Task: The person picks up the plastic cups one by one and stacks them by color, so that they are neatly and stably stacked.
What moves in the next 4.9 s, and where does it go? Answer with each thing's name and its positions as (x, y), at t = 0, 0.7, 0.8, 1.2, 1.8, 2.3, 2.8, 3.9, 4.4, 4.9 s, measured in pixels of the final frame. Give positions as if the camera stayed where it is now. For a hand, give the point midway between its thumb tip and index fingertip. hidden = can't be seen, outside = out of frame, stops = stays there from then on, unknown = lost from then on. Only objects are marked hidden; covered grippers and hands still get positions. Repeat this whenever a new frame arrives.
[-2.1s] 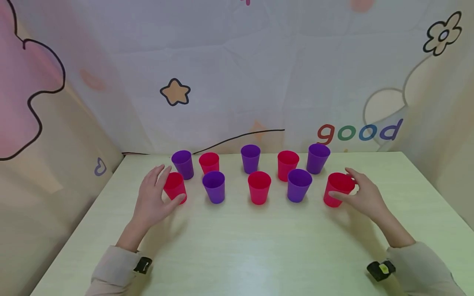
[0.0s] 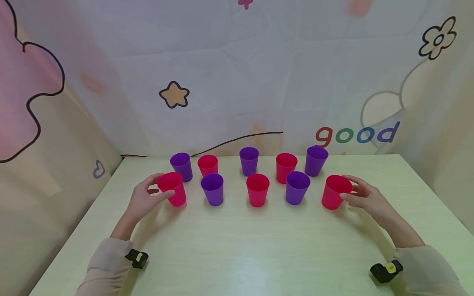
red plastic cup: (173, 188) (182, 184) (186, 183) (198, 183) (219, 181) (233, 177) (245, 174) (284, 173) (298, 170) (310, 168)
left hand: (177, 179) (185, 176) (188, 176) (200, 177) (220, 175) (233, 171) (245, 168) (280, 167) (296, 162) (307, 161)

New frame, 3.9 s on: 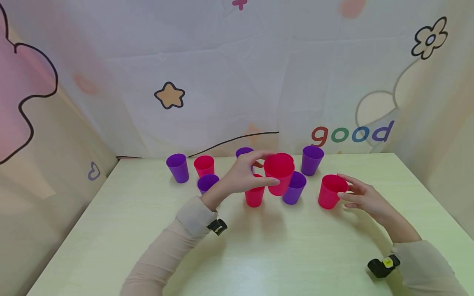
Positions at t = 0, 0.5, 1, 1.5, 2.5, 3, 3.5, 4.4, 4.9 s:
red plastic cup: (279, 173) (294, 170) (306, 168) (316, 167) (331, 168) (334, 175) (335, 181) stops
left hand: (276, 167) (292, 162) (303, 161) (312, 159) (325, 161) (329, 168) (330, 174) (325, 174) (320, 176)

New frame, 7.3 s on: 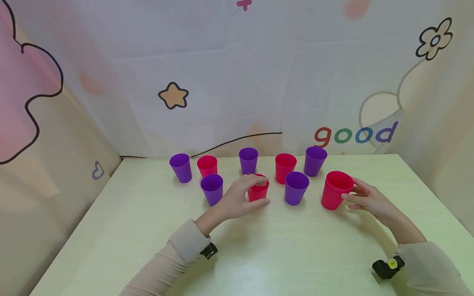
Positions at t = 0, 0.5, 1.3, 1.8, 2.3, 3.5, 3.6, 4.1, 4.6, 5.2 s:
red plastic cup: (258, 190) (258, 190) (257, 190) (257, 189) (258, 189) (265, 188) (265, 187) (268, 184) (278, 178) (291, 171)
left hand: (269, 189) (262, 181) (257, 182) (257, 181) (258, 181) (265, 178) (265, 178) (268, 176) (277, 170) (289, 162)

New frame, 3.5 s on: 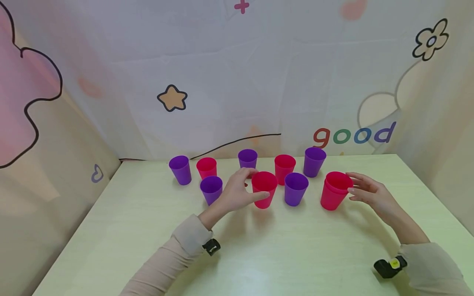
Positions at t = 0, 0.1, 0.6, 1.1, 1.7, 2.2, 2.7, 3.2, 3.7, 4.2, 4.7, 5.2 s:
red plastic cup: (264, 189) (264, 188) (267, 185) (277, 179) (289, 171) (302, 168) (316, 165) (327, 162) (337, 162) (343, 166) (341, 169) (339, 177)
left hand: (264, 180) (264, 179) (267, 177) (276, 171) (288, 163) (299, 159) (312, 157) (322, 154) (333, 155) (339, 159) (335, 164) (334, 171)

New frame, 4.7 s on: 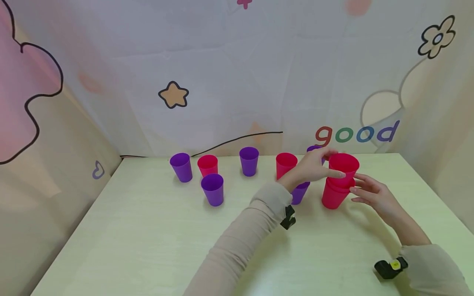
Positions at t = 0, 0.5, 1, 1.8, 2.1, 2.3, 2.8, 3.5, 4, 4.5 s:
red plastic cup: (343, 169) (341, 176) stops
left hand: (337, 163) (336, 170) (335, 174) (319, 175) (314, 175) (309, 176) (291, 171) (279, 162) (281, 158) (281, 158)

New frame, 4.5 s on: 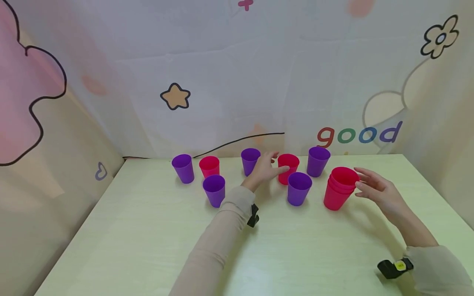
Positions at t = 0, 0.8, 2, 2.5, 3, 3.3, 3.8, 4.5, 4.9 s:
red plastic cup: (287, 168) (288, 167) (288, 166) (288, 162) (288, 160) (289, 158) (292, 155) (304, 156) (315, 158)
left hand: (282, 159) (285, 160) (287, 160) (287, 156) (287, 153) (287, 151) (290, 148) (301, 150) (311, 151)

